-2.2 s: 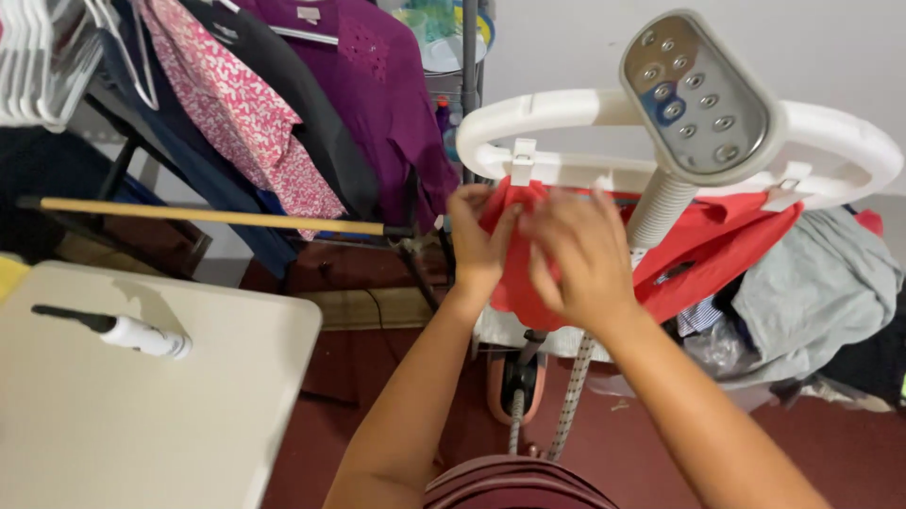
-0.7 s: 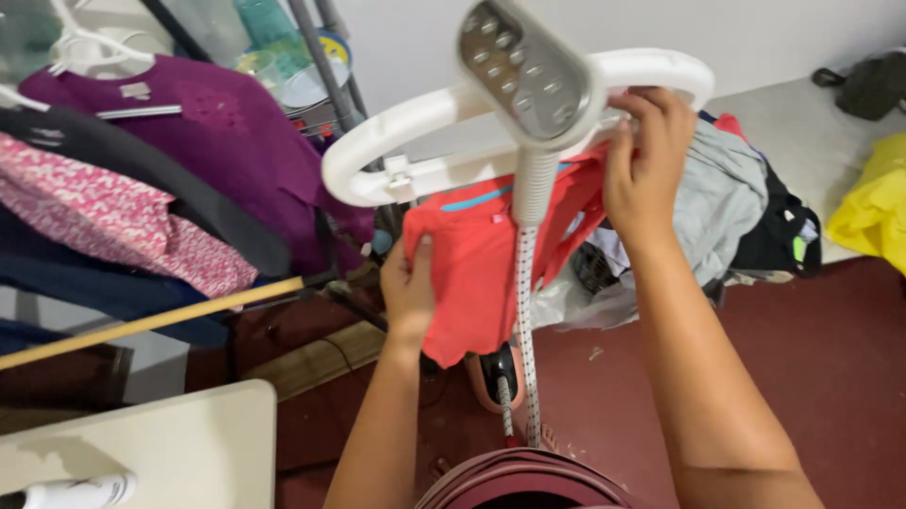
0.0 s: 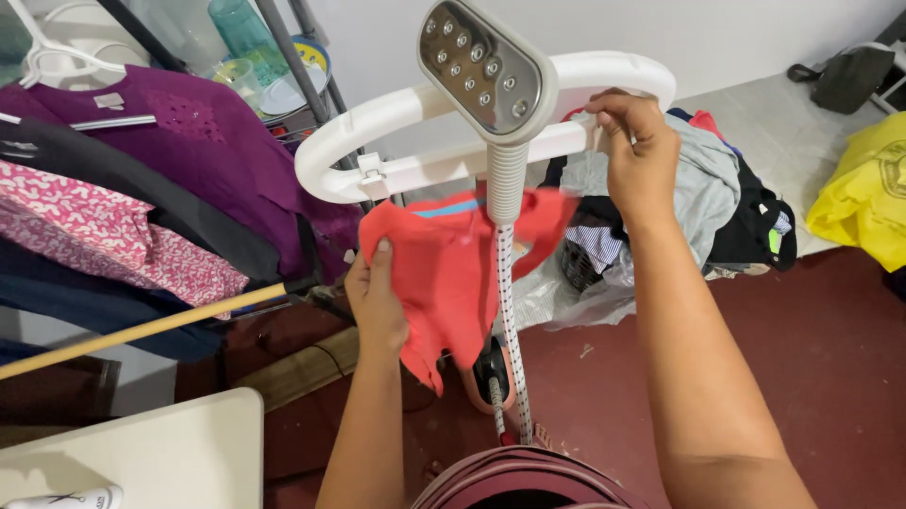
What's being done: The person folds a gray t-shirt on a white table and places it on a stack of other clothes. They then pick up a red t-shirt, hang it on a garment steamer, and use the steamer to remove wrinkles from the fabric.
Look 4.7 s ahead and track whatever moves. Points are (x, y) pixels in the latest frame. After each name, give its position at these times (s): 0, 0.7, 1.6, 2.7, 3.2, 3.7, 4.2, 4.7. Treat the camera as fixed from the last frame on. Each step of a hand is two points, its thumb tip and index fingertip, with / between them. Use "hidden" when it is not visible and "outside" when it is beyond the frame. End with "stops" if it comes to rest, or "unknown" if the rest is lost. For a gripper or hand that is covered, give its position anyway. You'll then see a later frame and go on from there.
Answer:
red long-sleeved t-shirt: (453, 276) (478, 272) (570, 292) (458, 335) (437, 289) (436, 274) (441, 263) (434, 268)
left hand: (381, 244)/(392, 231) (511, 319)/(506, 285) (460, 286)/(468, 285) (439, 273)/(443, 264) (398, 215)/(392, 209) (393, 217)/(386, 211) (393, 209)/(398, 206) (378, 196)/(384, 190)
right hand: (605, 116)/(596, 105) (528, 230)/(466, 239) (657, 234)/(582, 216) (445, 292)/(431, 255) (430, 213)/(438, 171) (390, 193)/(394, 156) (387, 170)/(393, 150) (373, 170)/(385, 145)

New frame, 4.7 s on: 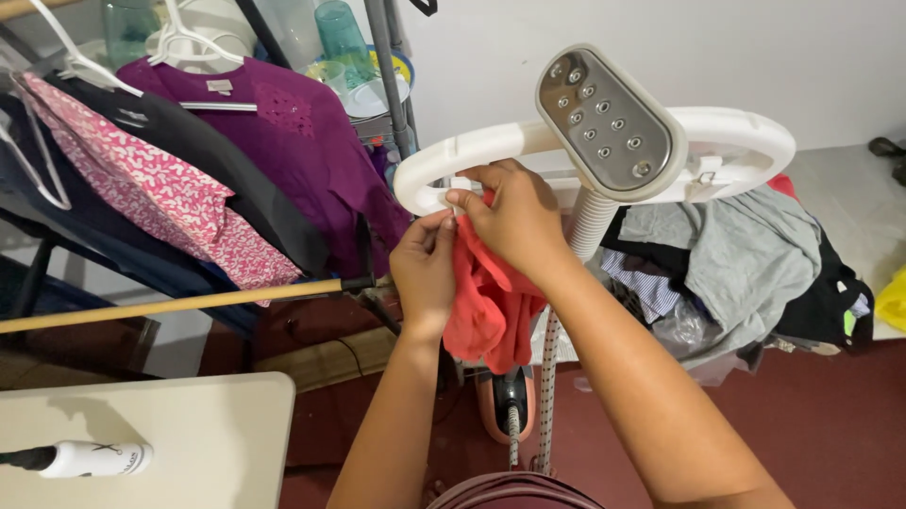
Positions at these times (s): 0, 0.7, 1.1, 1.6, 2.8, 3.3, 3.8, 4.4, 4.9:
red long-sleeved t-shirt: (490, 297) (498, 284) (516, 316) (457, 289) (525, 273) (493, 280) (498, 280) (514, 282) (514, 282)
white garment steamer head with hose: (610, 123) (610, 123) (610, 123) (610, 123) (610, 123) (610, 123) (610, 123) (610, 123) (547, 136)
left hand: (448, 219)/(454, 214) (491, 284)/(457, 257) (513, 280)/(504, 264) (522, 269)/(512, 246) (568, 319)/(591, 306) (662, 194)/(645, 143) (664, 185)/(648, 165) (582, 285)/(601, 281) (446, 189)/(444, 145)
right hand: (452, 195)/(465, 174) (534, 221)/(532, 199) (580, 276)/(582, 250) (571, 302)/(566, 291) (624, 233)/(618, 236) (648, 216)/(650, 208) (666, 197)/(665, 197) (633, 236)/(644, 222) (542, 241)/(576, 209)

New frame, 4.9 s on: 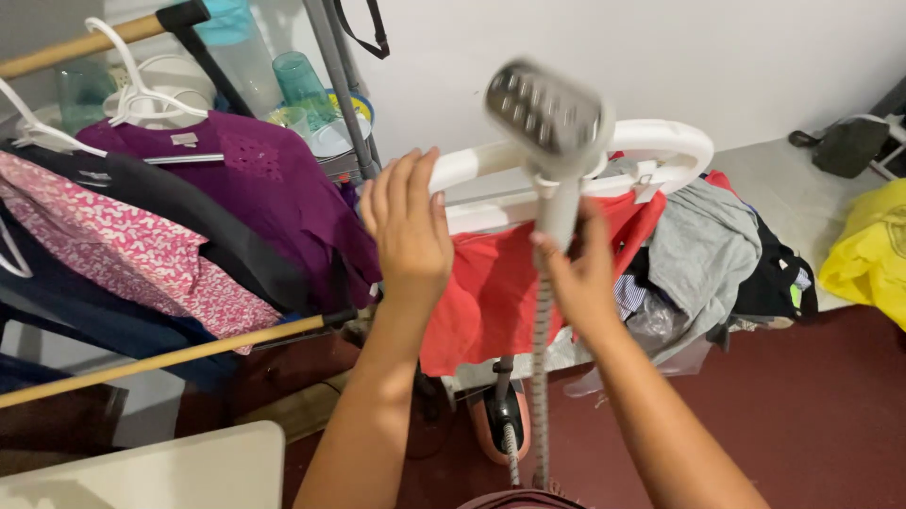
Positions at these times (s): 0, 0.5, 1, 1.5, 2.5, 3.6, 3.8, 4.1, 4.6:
red long-sleeved t-shirt: (503, 290) (503, 290) (503, 290) (525, 249) (526, 254) (505, 258) (504, 254) (510, 253) (510, 248)
white garment steamer head with hose: (549, 120) (549, 81) (639, 182) (537, 318) (468, 502) (405, 491) (400, 464) (405, 331) (401, 456)
left hand: (439, 195)/(433, 152) (456, 214)/(447, 165) (472, 224)/(461, 173) (479, 304)/(461, 295) (459, 494)/(444, 480) (435, 504)/(427, 505) (433, 508)/(431, 505) outside (430, 492)/(426, 474)
right hand: (535, 237)/(563, 203) (562, 167)/(602, 139) (663, 194)/(695, 158) (562, 385)/(587, 347) outside/(504, 477) outside/(462, 498) (456, 492)/(456, 468) (449, 353)/(463, 332) (457, 485)/(463, 445)

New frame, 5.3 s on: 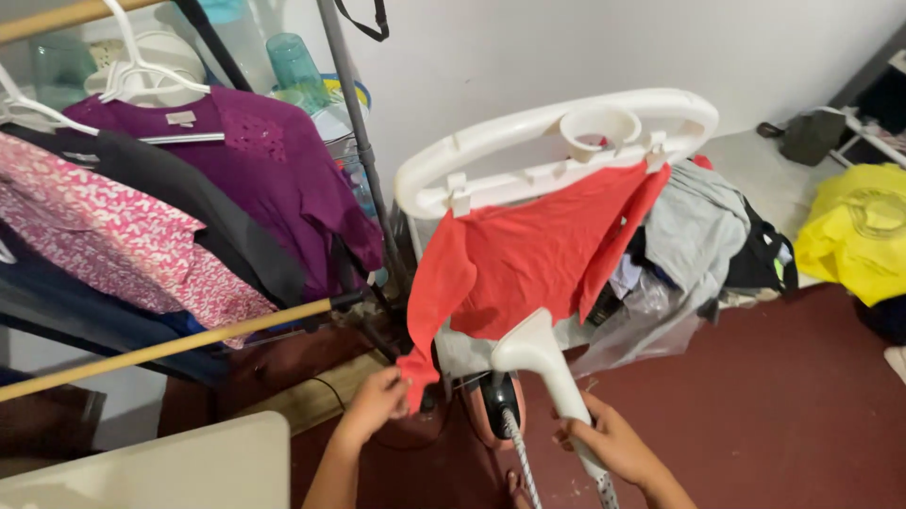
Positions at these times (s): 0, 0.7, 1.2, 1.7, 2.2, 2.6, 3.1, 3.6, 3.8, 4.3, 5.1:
red long-sleeved t-shirt: (527, 254) (535, 281) (525, 268) (543, 274) (516, 274) (519, 271) (506, 266) (514, 271) (516, 274) (518, 263) (499, 276)
white garment steamer head with hose: (529, 348) (536, 361) (527, 334) (510, 326) (501, 411) (546, 229) (499, 377) (556, 369) (577, 357) (542, 370) (526, 390)
left hand: (408, 385)/(412, 390) (467, 301)/(458, 296) (515, 395)/(515, 382) (533, 461)/(533, 439) (509, 474)/(511, 464) (518, 476)/(515, 464) (498, 455)/(499, 443) (451, 418)/(459, 392) (377, 387)/(390, 375) (514, 429)/(519, 409) (530, 440)/(529, 427)
right hand: (568, 424)/(557, 411) (589, 427)/(576, 401) (585, 413)/(576, 395) (544, 395)/(553, 380) (541, 480)/(550, 469) (560, 292)/(571, 290) (533, 425)/(542, 422) (599, 447)/(594, 430) (621, 441)/(611, 417) (585, 445)/(583, 434) (568, 448)/(568, 439)

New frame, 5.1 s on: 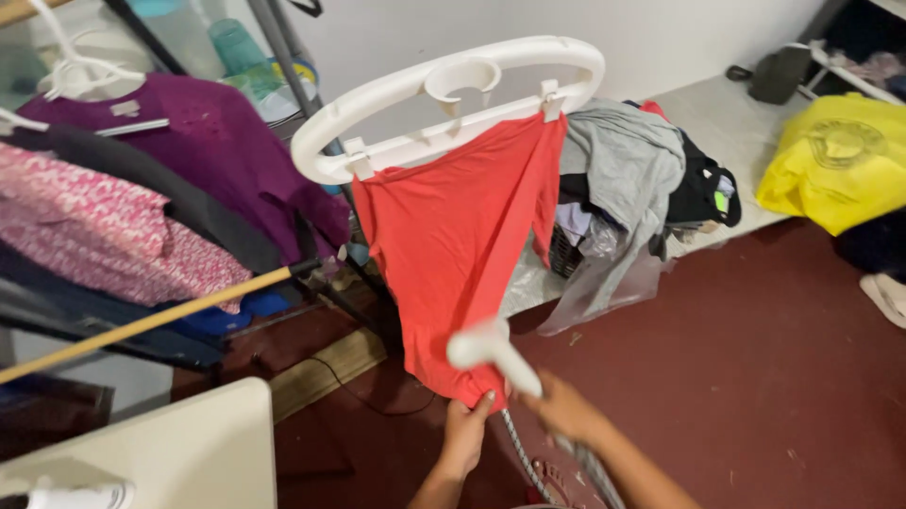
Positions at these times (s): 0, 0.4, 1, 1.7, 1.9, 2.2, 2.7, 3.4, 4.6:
red long-sleeved t-shirt: (456, 240) (459, 229) (471, 228) (472, 224) (470, 220) (455, 222) (462, 228) (457, 228) (467, 210)
white garment steamer head with hose: (483, 345) (488, 331) (480, 298) (514, 341) (547, 287) (608, 227) (636, 255) (629, 269) (590, 306)
left hand: (492, 392)/(492, 381) (501, 398)/(501, 386) (502, 398)/(504, 387) (442, 367)/(443, 351) (427, 350)/(425, 336) (442, 334)/(439, 329) (566, 257)/(567, 255) (526, 190)/(560, 188) (584, 341)/(586, 329)
right hand: (521, 394)/(526, 388) (529, 381)/(529, 378) (515, 352)/(527, 347) (561, 412)/(570, 395) (587, 359)/(590, 344) (639, 294)/(636, 277) (673, 310)/(665, 287) (670, 322)/(662, 304) (627, 376)/(631, 368)

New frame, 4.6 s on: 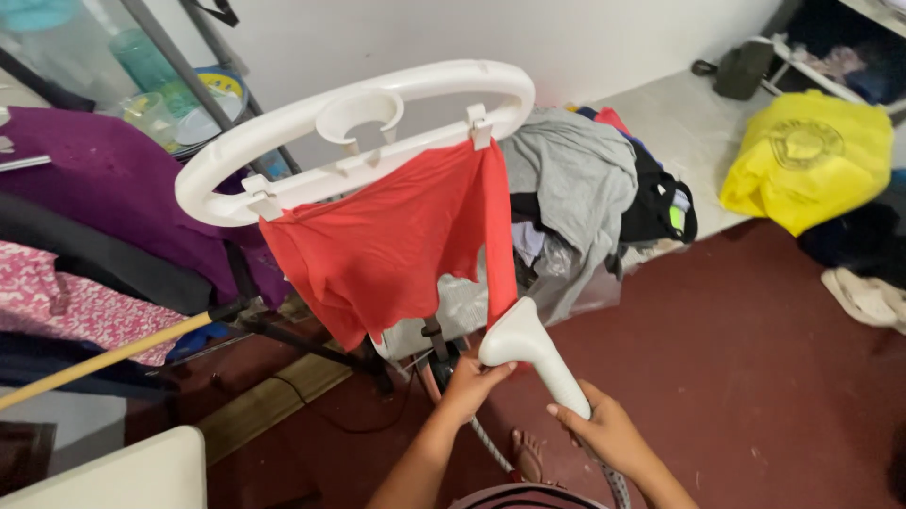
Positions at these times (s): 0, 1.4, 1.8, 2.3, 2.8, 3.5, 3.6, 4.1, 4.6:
red long-sleeved t-shirt: (389, 240) (401, 227) (397, 228) (404, 232) (410, 221) (423, 223) (423, 223) hidden hidden
white garment steamer head with hose: (517, 335) (471, 300) (468, 240) (462, 365) (481, 222) (471, 317) (479, 285) (572, 16) outside
left hand: (514, 369)/(517, 356) (500, 400)/(503, 397) (494, 404)/(488, 409) (484, 403)/(485, 402) (517, 429)/(515, 424) (445, 403)/(451, 395) (427, 378)/(432, 370) (366, 225)/(369, 203) (352, 156)/(336, 126)
right hand: (552, 408)/(557, 397) (503, 348)/(528, 336) (498, 292)/(523, 280) (503, 404)/(520, 388) (505, 280)/(535, 274) (513, 379)/(525, 361) (519, 354)/(525, 335) (520, 142)/(513, 112) (353, 47)/(355, 31)

